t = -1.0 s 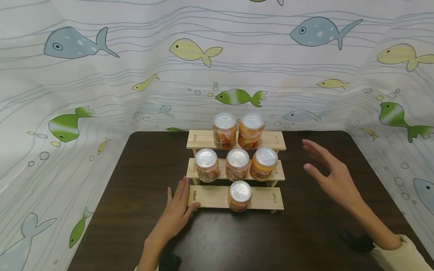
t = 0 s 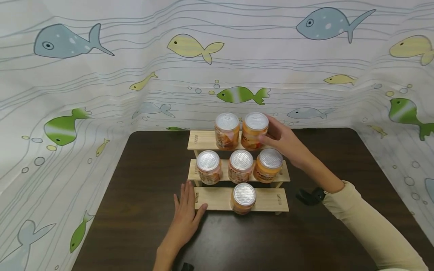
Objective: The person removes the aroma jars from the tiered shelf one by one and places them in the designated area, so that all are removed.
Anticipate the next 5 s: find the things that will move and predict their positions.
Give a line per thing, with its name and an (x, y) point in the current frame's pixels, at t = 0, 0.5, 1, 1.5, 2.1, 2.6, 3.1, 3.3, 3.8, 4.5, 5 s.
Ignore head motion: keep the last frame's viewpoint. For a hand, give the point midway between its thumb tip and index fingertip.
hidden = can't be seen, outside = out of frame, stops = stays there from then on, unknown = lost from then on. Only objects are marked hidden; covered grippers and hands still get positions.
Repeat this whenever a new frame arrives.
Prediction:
orange aroma jar with silver lid: (255, 130) (254, 130) (256, 130) (282, 129) (336, 147) (336, 158) (331, 163) (331, 163) (331, 165) stops
right hand: (256, 125) (249, 127) (250, 123) (275, 120) (330, 137) (333, 150) (330, 155) (330, 156) (329, 158) (323, 119) (263, 105)

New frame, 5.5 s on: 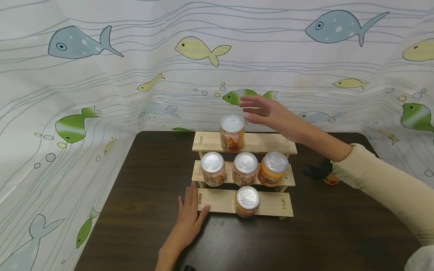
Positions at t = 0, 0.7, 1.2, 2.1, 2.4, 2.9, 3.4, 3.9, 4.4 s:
peach aroma jar with silver lid: (232, 132) (232, 132) (232, 132) (251, 127) (278, 129) (322, 140) (328, 152) (318, 160) (312, 167)
right hand: (239, 107) (223, 123) (221, 129) (241, 121) (266, 125) (310, 133) (320, 147) (313, 156) (306, 162)

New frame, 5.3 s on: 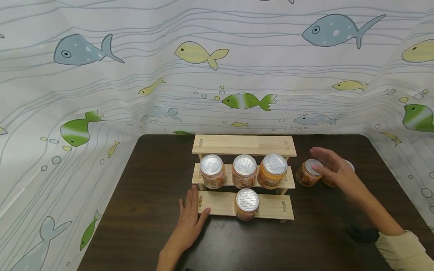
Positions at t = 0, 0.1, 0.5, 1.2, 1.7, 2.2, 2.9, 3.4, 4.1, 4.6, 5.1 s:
yellow-orange aroma jar with silver lid: (273, 172) (273, 172) (273, 172) (273, 172) (271, 170) (272, 171) (330, 171) (381, 183) (370, 187) (365, 188) (366, 187)
right hand: (312, 158) (317, 154) (304, 165) (277, 167) (262, 165) (262, 166) (319, 165) (372, 173) (366, 177) (363, 178) unknown

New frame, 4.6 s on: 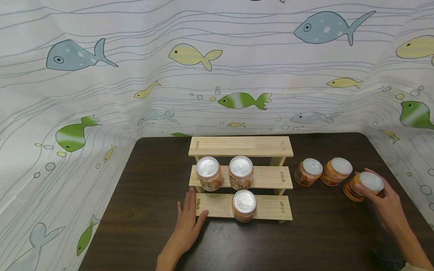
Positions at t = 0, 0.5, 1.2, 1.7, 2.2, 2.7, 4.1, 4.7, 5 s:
pink aroma jar with silver lid: (241, 172) (241, 172) (241, 172) (241, 172) (241, 172) (252, 171) (342, 198) stops

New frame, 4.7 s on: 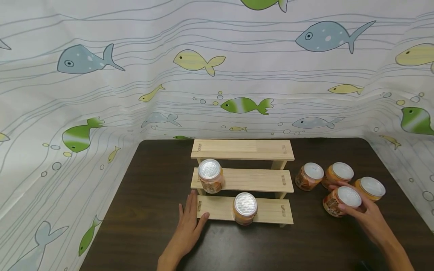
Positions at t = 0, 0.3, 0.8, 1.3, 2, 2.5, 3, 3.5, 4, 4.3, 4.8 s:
pink aroma jar with silver lid: (211, 175) (211, 175) (211, 175) (211, 175) (211, 175) (210, 175) (213, 176) (236, 170) (289, 179) (320, 186) (373, 192)
right hand: (337, 195) (336, 196) (346, 183) (267, 173) (217, 171) (202, 174) (204, 175) (230, 169) (284, 176) (319, 181) (372, 186)

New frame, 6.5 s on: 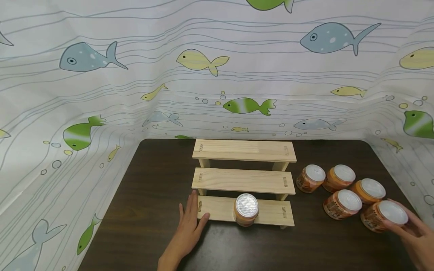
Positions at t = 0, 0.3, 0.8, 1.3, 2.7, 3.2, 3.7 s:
tan-orange aroma jar with silver lid: (246, 209) (246, 209) (246, 209) (246, 209) (246, 210) (245, 210) (262, 209)
right hand: (388, 210) (388, 210) (398, 197) (325, 197) (237, 207) (233, 210) (251, 208)

